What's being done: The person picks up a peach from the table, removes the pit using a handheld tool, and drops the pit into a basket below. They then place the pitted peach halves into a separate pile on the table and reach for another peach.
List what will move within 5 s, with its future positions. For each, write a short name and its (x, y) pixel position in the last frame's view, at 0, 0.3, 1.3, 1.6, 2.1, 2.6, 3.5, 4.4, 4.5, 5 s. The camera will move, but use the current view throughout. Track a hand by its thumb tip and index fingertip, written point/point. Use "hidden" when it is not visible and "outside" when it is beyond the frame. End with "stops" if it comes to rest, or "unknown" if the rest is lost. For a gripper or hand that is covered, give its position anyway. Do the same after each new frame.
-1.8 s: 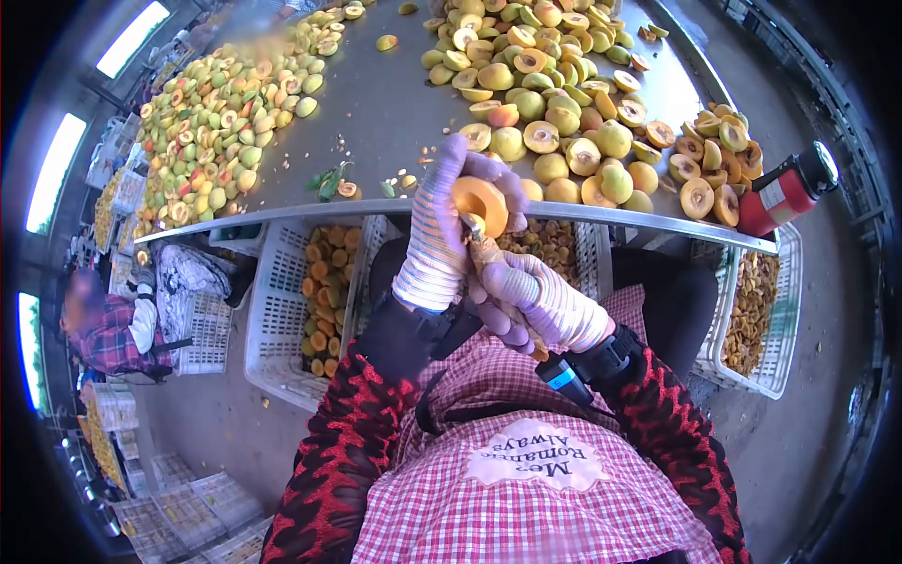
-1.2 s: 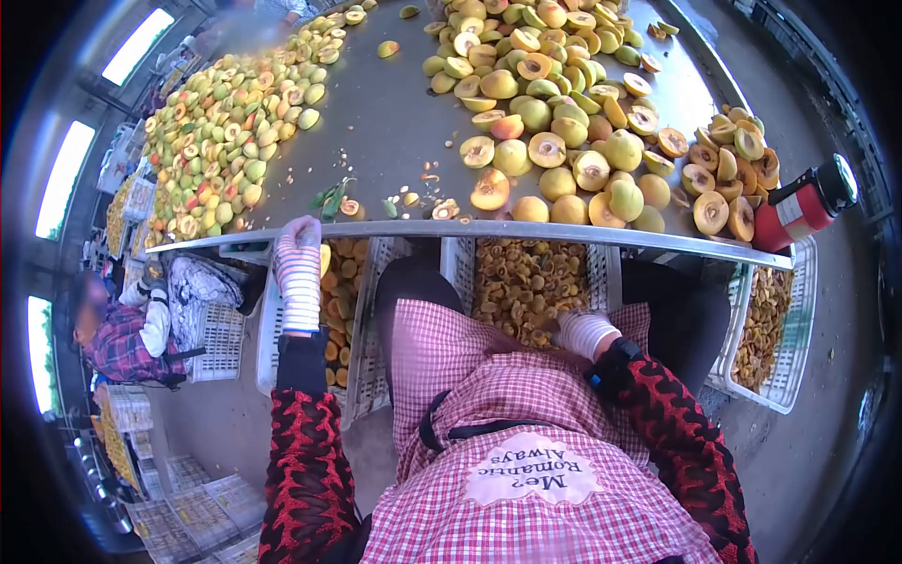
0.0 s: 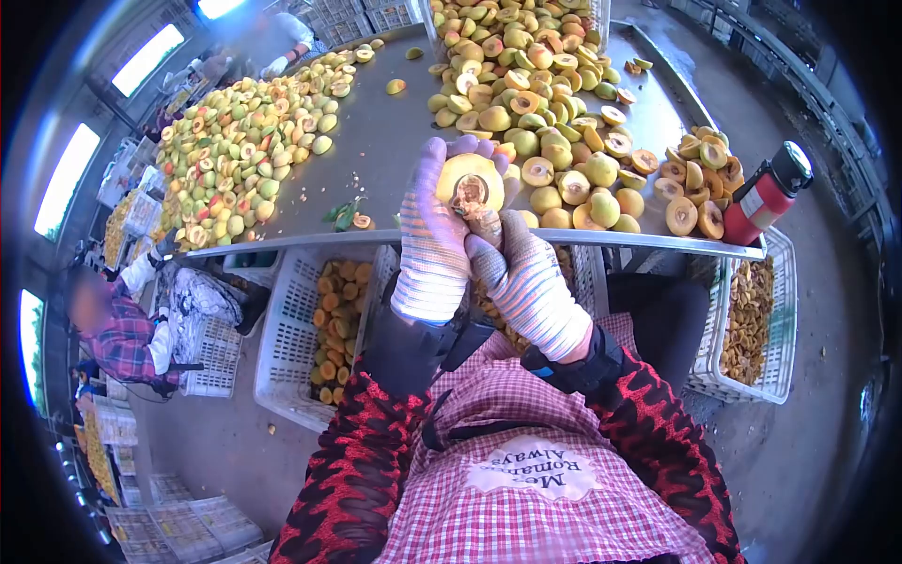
pitting tool with metal loop: (483, 223) (479, 242) (481, 259) (548, 304) (534, 279) (510, 226) hidden (514, 194) (514, 204) (518, 243)
yellow peach half: (469, 185) (471, 207) (446, 207) hidden hidden hidden hidden hidden hidden hidden
orange-red peach half: (491, 197) (491, 197) (491, 197) (491, 197) (495, 183) (510, 183) hidden hidden hidden hidden
yellow peach half: (486, 147) (486, 147) (486, 147) (486, 147) (486, 147) (486, 147) (486, 147) (496, 167) (501, 178) (509, 204)
left hand: (425, 144)/(471, 146) (445, 153)/(483, 170) (422, 160)/(443, 178) (390, 199)/(384, 186) (500, 190)/(497, 177) (457, 155)/(495, 164) (344, 212)/(342, 213) (473, 139)/(488, 140) (474, 148)/(492, 147) (490, 162)/(519, 161)
right hand: (470, 243)/(486, 235) (467, 262)/(469, 264) (490, 269)/(484, 296) (538, 319)/(551, 316) (536, 295)/(540, 294) (499, 238)/(513, 242) (553, 331)/(564, 330) (505, 216)/(517, 219) (504, 222)/(518, 221) (510, 265)/(526, 249)

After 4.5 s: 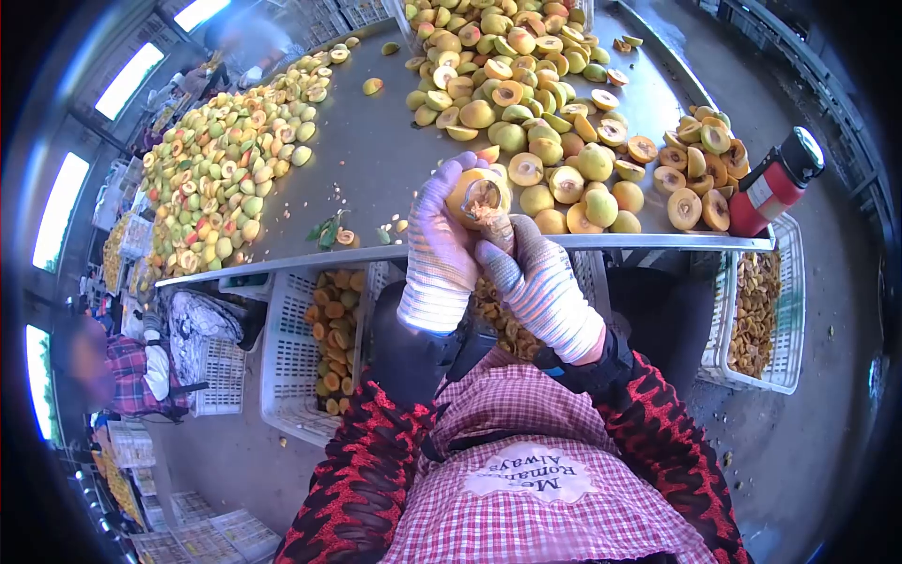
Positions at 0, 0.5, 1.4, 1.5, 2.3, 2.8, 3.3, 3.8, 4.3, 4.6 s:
pitting tool with metal loop: (495, 226) (501, 271) (465, 243) (468, 256) (473, 317) (532, 314) (527, 272) (507, 286) (521, 314) (517, 278)
yellow peach half: (478, 196) (486, 230) (447, 218) (445, 227) (371, 218) hidden hidden hidden hidden hidden
yellow-green peach half: (493, 178) (493, 178) (493, 178) (493, 178) (493, 178) (493, 178) (459, 177) (484, 262) (498, 304) (498, 254)
left hand: (443, 166)/(466, 160) (460, 185)/(496, 177) (404, 211)/(439, 189) (418, 207)/(449, 194) (327, 201)/(365, 192) (474, 178)/(463, 168) (442, 140)/(480, 157) (472, 216)/(514, 234) (512, 266)/(522, 294) (468, 222)/(503, 228)
right hand: (483, 250)/(501, 243) (494, 297)/(511, 276) (462, 258)/(457, 273) (468, 270)/(464, 289) (476, 330)/(484, 334) (531, 324)/(543, 316) (524, 296)/(530, 289) (501, 314)/(511, 297) (525, 334)/(530, 311) (510, 301)/(511, 288)

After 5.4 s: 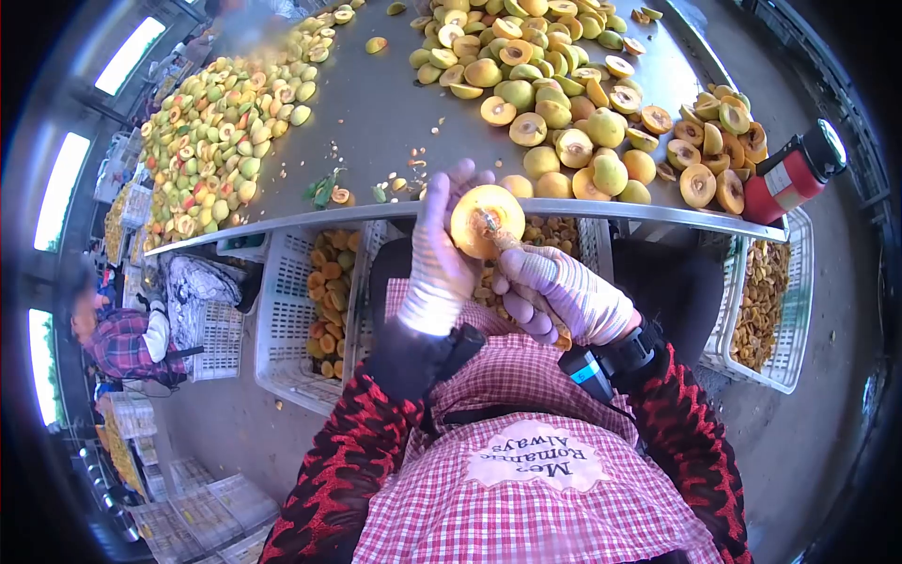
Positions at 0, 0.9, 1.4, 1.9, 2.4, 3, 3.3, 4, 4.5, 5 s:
pitting tool with metal loop: (505, 248) (470, 308) (450, 341) (492, 468) (533, 287) (502, 200) (480, 219) (477, 277) (473, 233) (544, 299)
yellow-green peach half: (488, 221) (400, 214) hidden hidden hidden hidden hidden hidden hidden hidden
red-blushed peach half: (498, 110) (498, 110) (498, 110) (498, 110) (498, 110) (460, 130) (452, 181) (464, 231) (472, 188) hidden
left hand: (452, 174)/(498, 176) (354, 180)/(404, 175) (265, 270)/(266, 267) (300, 238)/(310, 228) (476, 96)/(477, 99) (430, 91)/(462, 89) (397, 133)/(447, 130) (444, 160)/(498, 197) (439, 133)/(490, 168) (330, 176)/(325, 167)
right hand: (515, 254)/(507, 293) (535, 313)/(546, 308) (442, 377)/(432, 364) (527, 399)/(520, 385) (556, 327)/(545, 309) (497, 227)/(507, 219) (464, 249)/(489, 235) (482, 294)/(464, 329) (468, 248)/(466, 278) (538, 313)/(554, 309)

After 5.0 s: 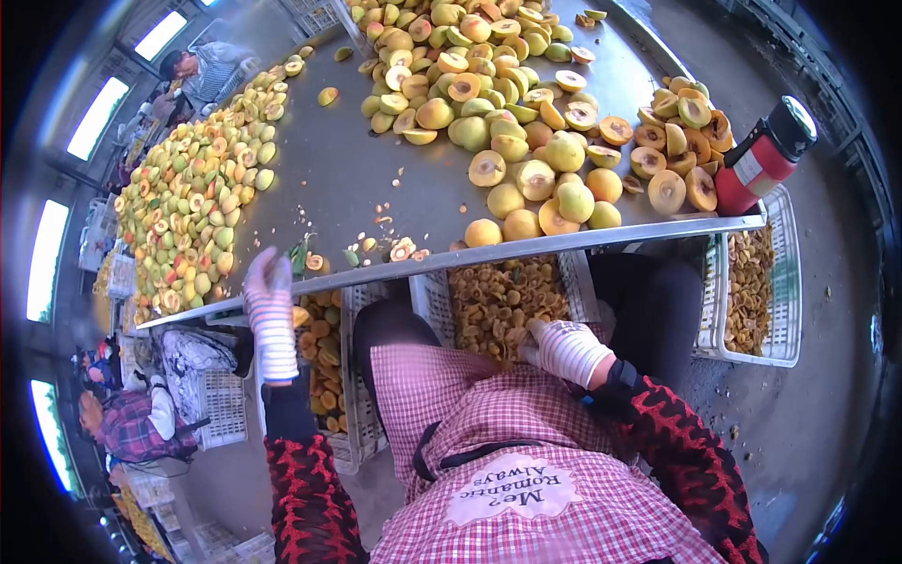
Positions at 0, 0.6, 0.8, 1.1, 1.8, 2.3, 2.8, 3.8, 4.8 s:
pitting tool with metal loop: (527, 338) (513, 315) (474, 310) (415, 306) (453, 336) (451, 331) (528, 346) (458, 284) (451, 319)
yellow peach half: (486, 168) (424, 166) (377, 209) (382, 275) (435, 308) (440, 291) (291, 323) hidden hidden
orange-yellow peach half: (482, 234) (482, 234) (482, 234) (482, 234) (482, 234) (482, 234) (482, 234) (438, 243) (446, 289)
left hand: (298, 255)/(292, 243) (419, 158)/(427, 153) (339, 184)/(374, 170) (299, 248)/(367, 217) (374, 275)/(437, 267) (395, 235)/(449, 259) (270, 281)/(270, 276) (389, 206)/(435, 204) (435, 242)/(456, 272)
right hand: (524, 354)/(540, 346) (513, 333)/(522, 328) (473, 330)/(485, 322) (415, 341)/(431, 306) (444, 365)/(457, 357) (445, 350)/(457, 372) (522, 353)/(533, 344) (452, 313)/(470, 299) (446, 335)/(454, 334)

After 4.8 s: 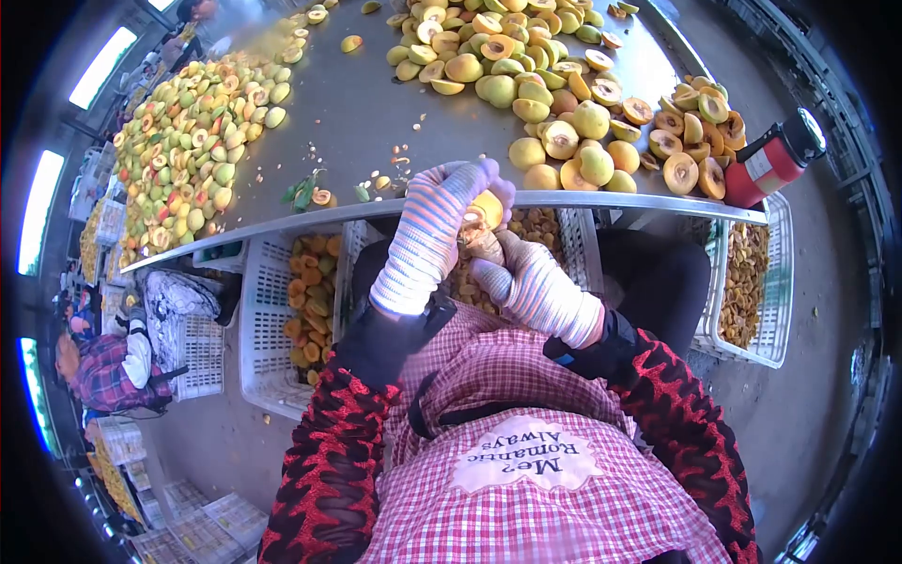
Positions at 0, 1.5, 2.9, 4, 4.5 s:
pitting tool with metal loop: (481, 245) (554, 276) (492, 250) (460, 260) (446, 259)
yellow peach half: (526, 152) hidden (491, 211) (384, 212) (427, 210)
left hand: (485, 157)/(499, 191) (547, 156)/(524, 130) (479, 134)/(514, 174) (341, 165)/(380, 173) (369, 156)/(412, 169)
right hand: (477, 258)/(479, 265) (542, 295)/(551, 289) (499, 260)/(484, 309) (457, 279)/(461, 282) (460, 280)/(466, 313)

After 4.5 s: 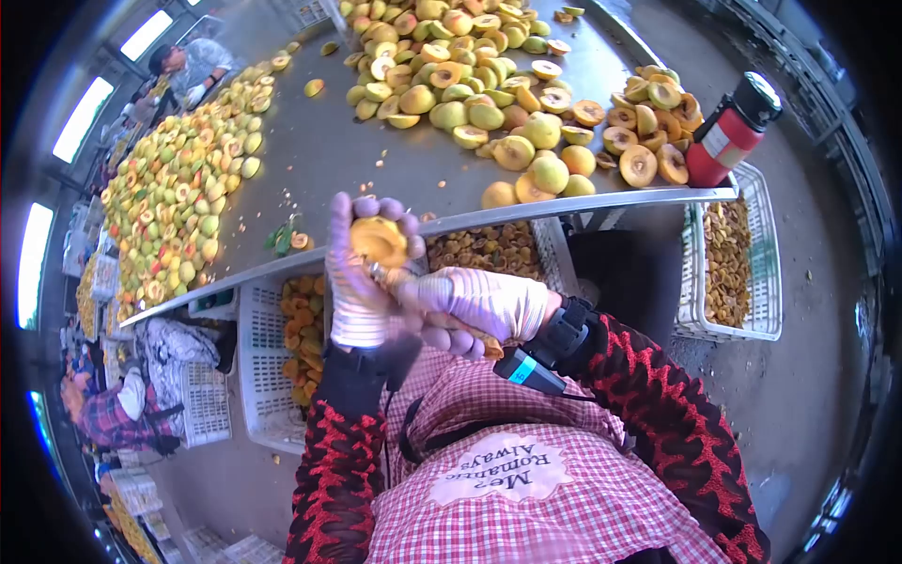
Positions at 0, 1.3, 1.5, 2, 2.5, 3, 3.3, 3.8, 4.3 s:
pitting tool with metal loop: (402, 285) (584, 197) (550, 213) (502, 196) (457, 256) (439, 258) (454, 264) (446, 248) (430, 257)
yellow peach half: hidden hidden hidden (457, 234) (411, 224) (428, 230) (443, 235) (435, 223) (428, 220)
left hand: (323, 201)/(361, 208) (465, 139)/(457, 129) (452, 161)/(445, 156) (464, 243)/(457, 177) (361, 197)/(399, 186) (395, 186)/(422, 194) (429, 193)/(445, 202) (406, 185)/(432, 195) (423, 202)/(424, 187)
right hand: (415, 302)/(428, 332) (572, 219)/(574, 195) (544, 237)/(543, 198) (471, 224)/(476, 203) (453, 276)/(462, 261) (435, 280)/(447, 268) (443, 280)/(449, 267) (442, 273)/(450, 248) (413, 270)/(415, 268)

